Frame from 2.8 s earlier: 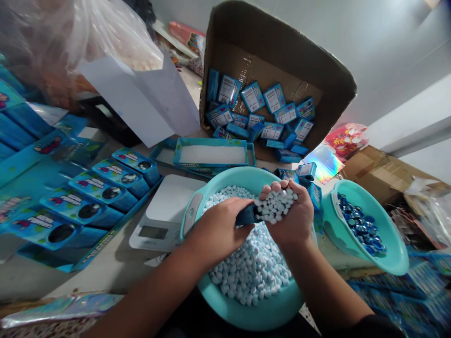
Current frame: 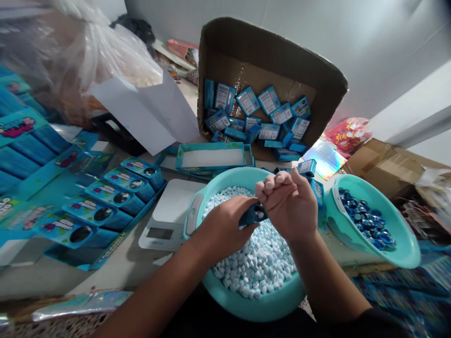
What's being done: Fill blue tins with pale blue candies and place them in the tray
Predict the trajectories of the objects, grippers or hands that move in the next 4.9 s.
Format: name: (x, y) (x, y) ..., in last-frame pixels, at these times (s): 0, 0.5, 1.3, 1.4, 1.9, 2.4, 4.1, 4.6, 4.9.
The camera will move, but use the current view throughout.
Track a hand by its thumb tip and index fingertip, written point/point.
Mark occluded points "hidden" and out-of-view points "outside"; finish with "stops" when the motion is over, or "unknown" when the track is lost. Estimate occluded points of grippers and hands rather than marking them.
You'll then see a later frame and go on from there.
blue candy tin: (253, 214) (246, 207) (241, 198) (240, 199) (241, 200) (239, 207) hidden hidden hidden
small handful of pale blue candies: hidden hidden hidden hidden (255, 220) (268, 187) hidden hidden hidden
left hand: (254, 222)/(261, 204) (248, 215)/(254, 194) (244, 206)/(241, 187) (246, 207)/(243, 188) (242, 207)/(243, 189) (242, 215)/(251, 199) unknown
right hand: (296, 166)/(284, 183) (264, 199)/(259, 204) (246, 273)/(242, 222) (246, 275)/(240, 224) (256, 231)/(247, 222) (255, 181)/(258, 182) unknown

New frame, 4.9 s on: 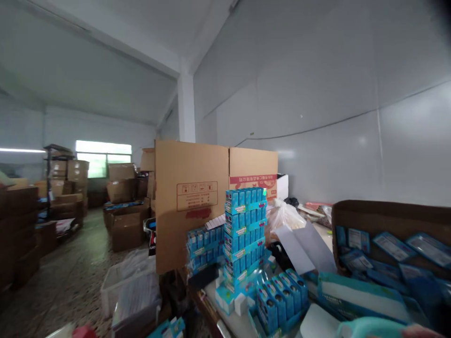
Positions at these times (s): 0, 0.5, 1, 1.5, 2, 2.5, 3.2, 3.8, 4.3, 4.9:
blue candy tin: hidden outside outside outside (333, 288) (319, 315) stops

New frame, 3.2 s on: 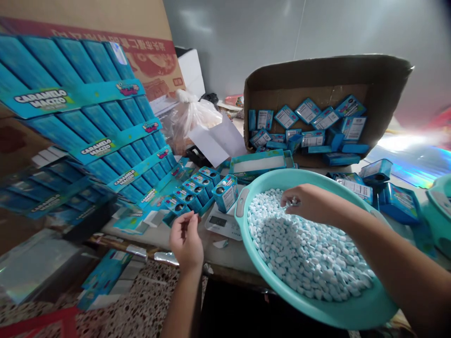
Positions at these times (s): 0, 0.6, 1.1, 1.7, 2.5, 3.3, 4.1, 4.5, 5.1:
left hand: (194, 215)/(192, 214) (213, 191)/(216, 184) (193, 195)/(192, 188) (189, 197)/(170, 186) (201, 194)/(202, 178) (208, 193)/(211, 186) (204, 193)/(209, 188) (206, 191)/(210, 185) (201, 191)/(208, 185)
right hand: (287, 211)/(284, 211) (285, 212)/(281, 208) (288, 229)/(282, 216) (288, 229)/(288, 223) (225, 181)/(226, 181) (219, 193)/(215, 190) unknown

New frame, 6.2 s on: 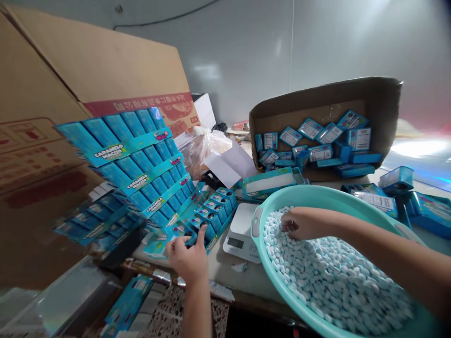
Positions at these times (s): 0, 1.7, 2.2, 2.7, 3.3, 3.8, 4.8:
blue candy tin: (186, 234) hidden (204, 250) stops
bunch of blue plastic caps: hidden hidden hidden (399, 189) (273, 234) (283, 219) (283, 249)
right hand: (295, 235)/(289, 236) outside unknown

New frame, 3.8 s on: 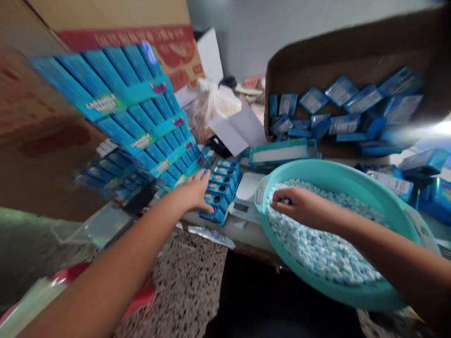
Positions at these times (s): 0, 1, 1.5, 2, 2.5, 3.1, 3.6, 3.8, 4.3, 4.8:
bunch of blue plastic caps: (284, 201) (280, 228) (302, 223) (306, 217) (302, 223) (296, 229) (297, 221) (297, 218) (298, 210) (307, 198)
round blue plastic cap: hidden hidden hidden hidden hidden hidden (237, 204) (219, 189) (218, 192) (216, 195)
left hand: (208, 216)/(207, 175) (268, 230)/(266, 204) (219, 210)/(224, 202) (221, 208)/(216, 200) (221, 212)/(216, 205) (233, 212)/(226, 205) (233, 203)/(235, 198) (219, 191)/(216, 187) (217, 182)/(216, 170) (280, 225)/(286, 220)
right hand: (270, 211)/(274, 218) (257, 205)/(260, 224) (267, 196)/(260, 214) (282, 196)/(278, 202) (277, 186)/(272, 198) (267, 192)/(261, 211) (262, 192)/(252, 216) (268, 184)/(256, 201) (278, 163)/(262, 185) (284, 178)/(267, 194)

